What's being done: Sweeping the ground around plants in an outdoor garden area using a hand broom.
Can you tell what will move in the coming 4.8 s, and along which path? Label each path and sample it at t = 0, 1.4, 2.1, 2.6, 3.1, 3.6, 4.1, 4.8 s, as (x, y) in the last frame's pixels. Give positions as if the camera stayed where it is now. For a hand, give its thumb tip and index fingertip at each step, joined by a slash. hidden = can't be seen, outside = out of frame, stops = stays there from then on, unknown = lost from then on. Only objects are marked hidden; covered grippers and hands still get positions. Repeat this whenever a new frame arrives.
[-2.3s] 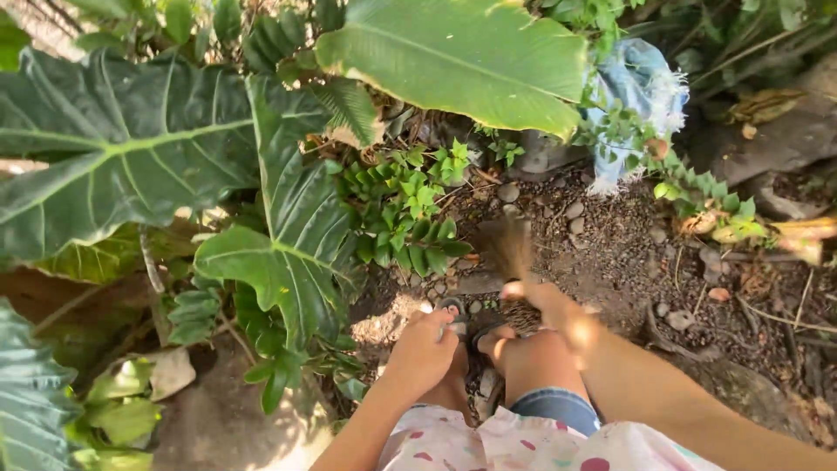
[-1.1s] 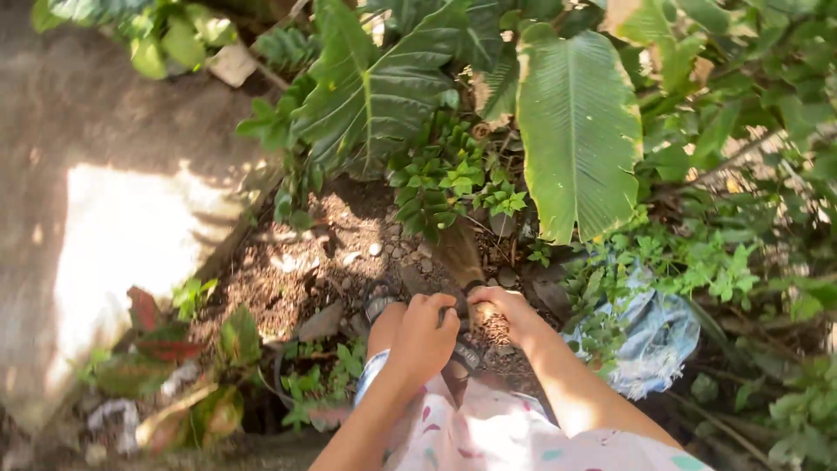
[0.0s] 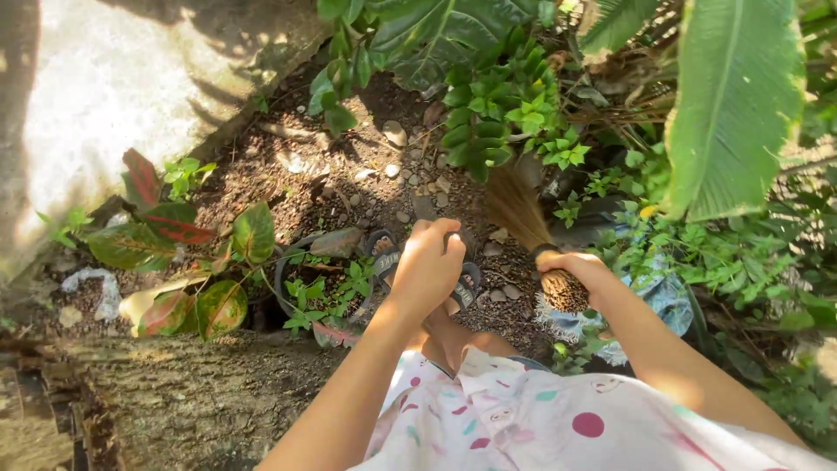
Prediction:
brown stick hand broom: (531, 233) (461, 203) (450, 212) (490, 211) (418, 204) (462, 202) (468, 202) (446, 190)
left hand: (457, 238)/(455, 226) (434, 245)/(436, 234) (428, 265)/(431, 254) (390, 261)/(395, 249) (360, 237)/(364, 225) (357, 225)/(361, 215) (339, 219)/(346, 210) (332, 211)/(342, 204)
right hand: (543, 265)/(544, 266) (472, 242)/(485, 221) (467, 262)/(478, 244) (490, 241)/(497, 242) (465, 258)/(470, 235) (467, 251)/(479, 252) (490, 254)/(506, 244) (491, 250)/(500, 217)

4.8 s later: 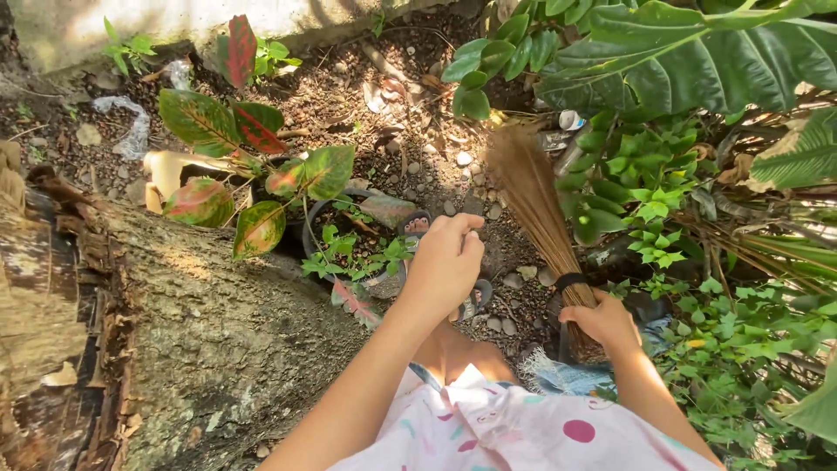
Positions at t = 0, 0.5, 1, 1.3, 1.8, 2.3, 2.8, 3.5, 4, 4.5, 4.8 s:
brown stick hand broom: (548, 235) (527, 211) (571, 247) (501, 211) (537, 188) (524, 178) (493, 169) (514, 193) (567, 179) (530, 150) (548, 135)
left hand: (474, 237)/(480, 228) (476, 241)/(480, 229) (466, 232)/(473, 218) (477, 231)/(484, 218) (449, 223)/(456, 211) (444, 220)/(450, 205) (500, 256)/(497, 236) (528, 266)/(524, 247) (547, 253)/(540, 235) (559, 250)/(550, 233) (545, 225)/(537, 209)
right hand: (566, 323)/(587, 290) (532, 276)/(552, 262) (568, 290)/(582, 294) (517, 280)/(533, 259) (529, 233)/(536, 237) (534, 242)/(547, 229) (509, 201)/(513, 201) (529, 227)/(529, 227) (553, 189)/(555, 194) (572, 181)/(573, 181) (549, 161)/(553, 165)

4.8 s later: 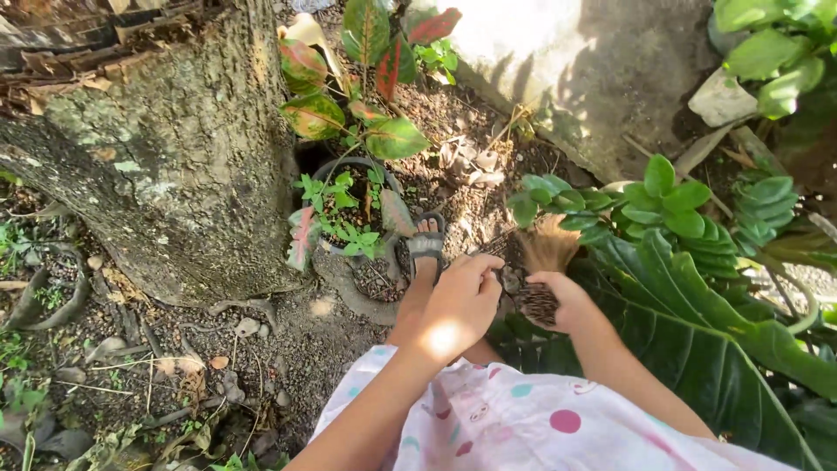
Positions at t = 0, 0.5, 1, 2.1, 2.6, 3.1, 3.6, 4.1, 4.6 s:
brown stick hand broom: (545, 262) (470, 133) (493, 100) (447, 100) (455, 174) (465, 113) (424, 97) (449, 58) outside
left hand: (492, 274)/(498, 262) (431, 192)/(437, 174) (435, 161)/(444, 150) (419, 131)/(430, 119) (406, 124)/(416, 116) (394, 108)/(402, 98) (385, 110)/(395, 98) (384, 80)/(384, 64) (509, 4)/outside
right hand: (529, 278)/(528, 285) (475, 184)/(477, 182) (469, 134)/(481, 142) (456, 150)/(460, 151) (445, 166)/(443, 171) (475, 153)/(474, 157) (434, 122)/(439, 130) (464, 25)/(461, 63) outside

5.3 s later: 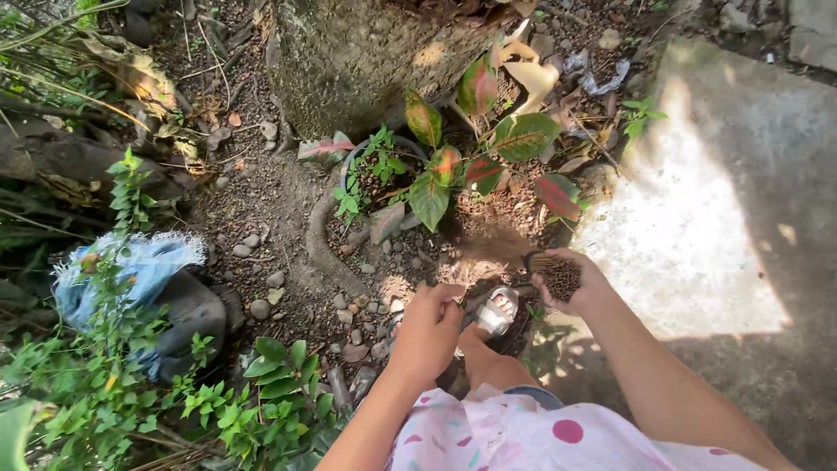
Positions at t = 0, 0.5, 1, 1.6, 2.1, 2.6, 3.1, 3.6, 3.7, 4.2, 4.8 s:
brown stick hand broom: (521, 259) (489, 303) (574, 198) (575, 183) (638, 158) (639, 172) (629, 192) (634, 78) (647, 61) (618, 142) (680, 150)
left hand: (452, 306)/(459, 293) (483, 306)/(492, 293) (508, 262)/(515, 250) (525, 271)/(534, 257) (559, 285)/(569, 269) (561, 287)/(570, 271) (577, 252)/(591, 238) (574, 190)/(589, 186) (567, 185)/(580, 181) (574, 175)/(588, 174) (572, 181)/(588, 181)
right hand: (549, 252)/(539, 262) (507, 322)/(493, 335) (604, 196)/(590, 209) (608, 161)/(590, 178) (649, 190)/(644, 194) (670, 163)/(659, 174) (660, 203)/(636, 211) (630, 95)/(624, 106) (644, 108)/(635, 112) (617, 131)/(611, 131) (719, 143)/(705, 152)

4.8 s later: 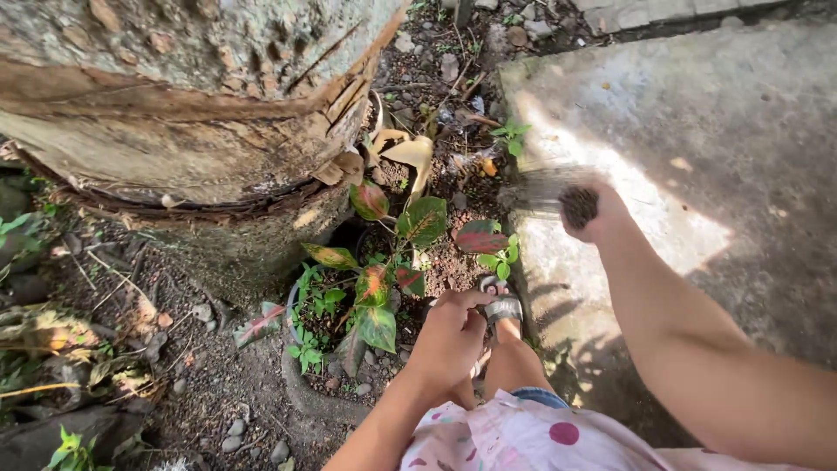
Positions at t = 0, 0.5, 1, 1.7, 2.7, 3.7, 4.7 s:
brown stick hand broom: (552, 196) (490, 198) (486, 141) (480, 157) (505, 147) outside hidden
left hand: (473, 318)/(487, 305) (477, 288)/(488, 274) (481, 292)/(492, 274) (477, 276)/(488, 259) (469, 297)/(480, 275) outside outside
right hand: (576, 181)/(571, 188) (509, 204)/(503, 212) (514, 123)/(504, 140) (520, 133)/(504, 151) (535, 165)/(518, 170) outside outside

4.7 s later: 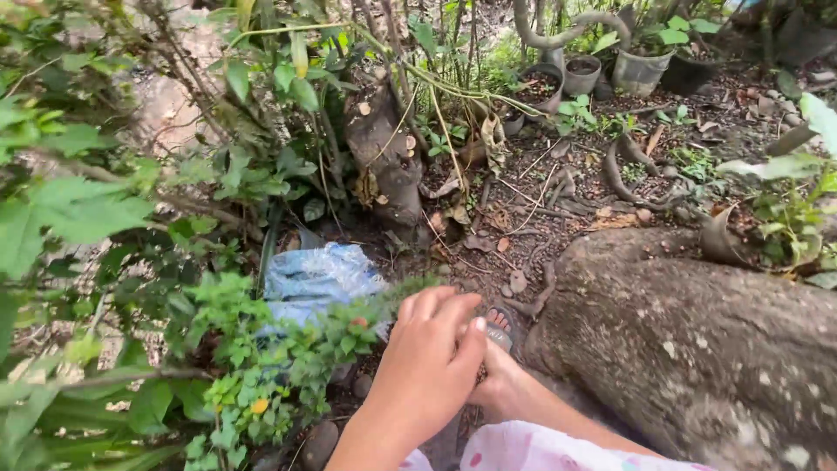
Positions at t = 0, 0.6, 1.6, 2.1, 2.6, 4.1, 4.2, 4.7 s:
brown stick hand broom: hidden (542, 123) (462, 186) (594, 49) (577, 173) (542, 18) (559, 27) (601, 76)
left hand: (479, 326)/(474, 300) (511, 107)/(501, 109) (522, 112)/(512, 120) (539, 89)/(532, 93) (559, 86)/(554, 92) outside outside outside
right hand: (452, 337)/(440, 334) (549, 149)/(546, 152) (489, 202)/(478, 197) (605, 78)/(614, 83) (607, 161)/(598, 175) (538, 36)/(540, 41) (549, 54)/(563, 56) (586, 72)/(586, 81)

